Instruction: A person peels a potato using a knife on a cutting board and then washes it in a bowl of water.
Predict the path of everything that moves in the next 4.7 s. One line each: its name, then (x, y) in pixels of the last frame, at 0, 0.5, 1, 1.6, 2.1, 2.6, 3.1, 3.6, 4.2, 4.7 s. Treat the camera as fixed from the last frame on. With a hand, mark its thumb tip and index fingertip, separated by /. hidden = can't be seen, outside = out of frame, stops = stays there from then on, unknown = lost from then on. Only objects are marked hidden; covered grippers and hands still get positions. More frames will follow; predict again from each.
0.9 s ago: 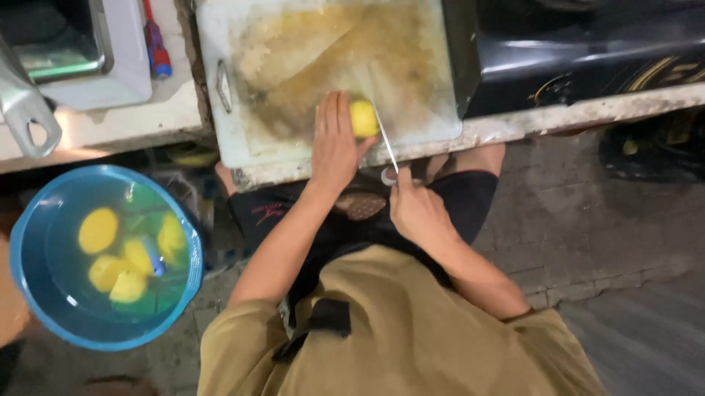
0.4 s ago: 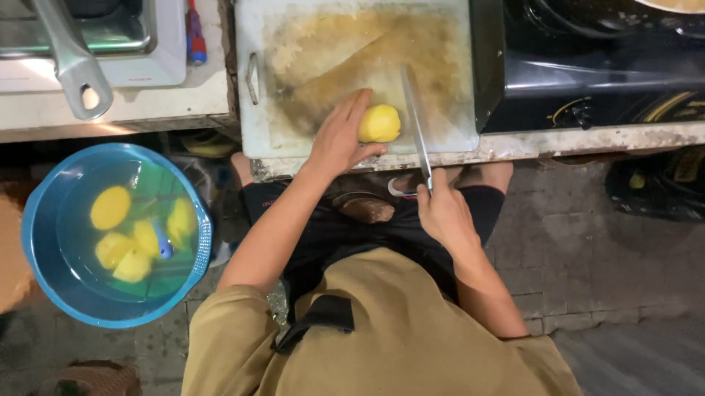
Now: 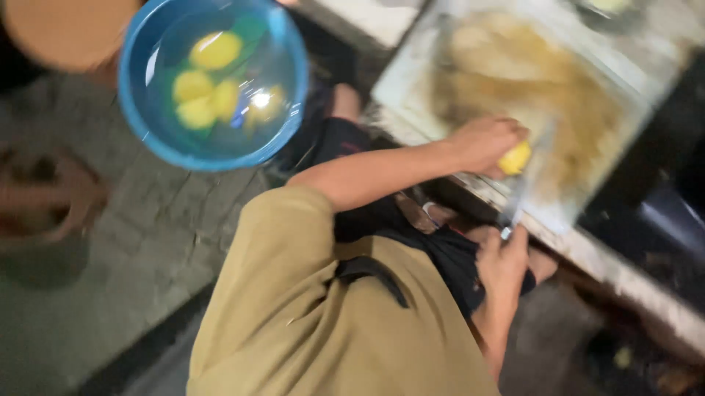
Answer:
large kitchen knife: (522, 187) (548, 179) (529, 177) (495, 165) (503, 149) (293, 122) (317, 146) (447, 182) (453, 185) (469, 196)
sliced peeled yellow potato: (511, 156) (513, 167) (517, 159) (508, 137) (507, 120) (266, 89) (245, 65) (262, 81) stops
left hand: (506, 173)/(521, 141) (523, 158)/(528, 137) (533, 180)/(533, 138) (504, 157)/(526, 126) (507, 144)/(513, 102) (281, 95)/(255, 73) (249, 58)/(246, 53) (243, 46)/(245, 53) (233, 66)/(203, 30) (232, 61)/(207, 34)
right hand: (494, 230)/(507, 231) (504, 201)/(510, 211) (477, 204)/(488, 205) (453, 186)/(464, 190) (449, 183)/(462, 183) (296, 166)/(303, 152) (331, 186)/(328, 177) (445, 224)/(454, 228) (443, 226)/(451, 229) (459, 240)/(465, 239)

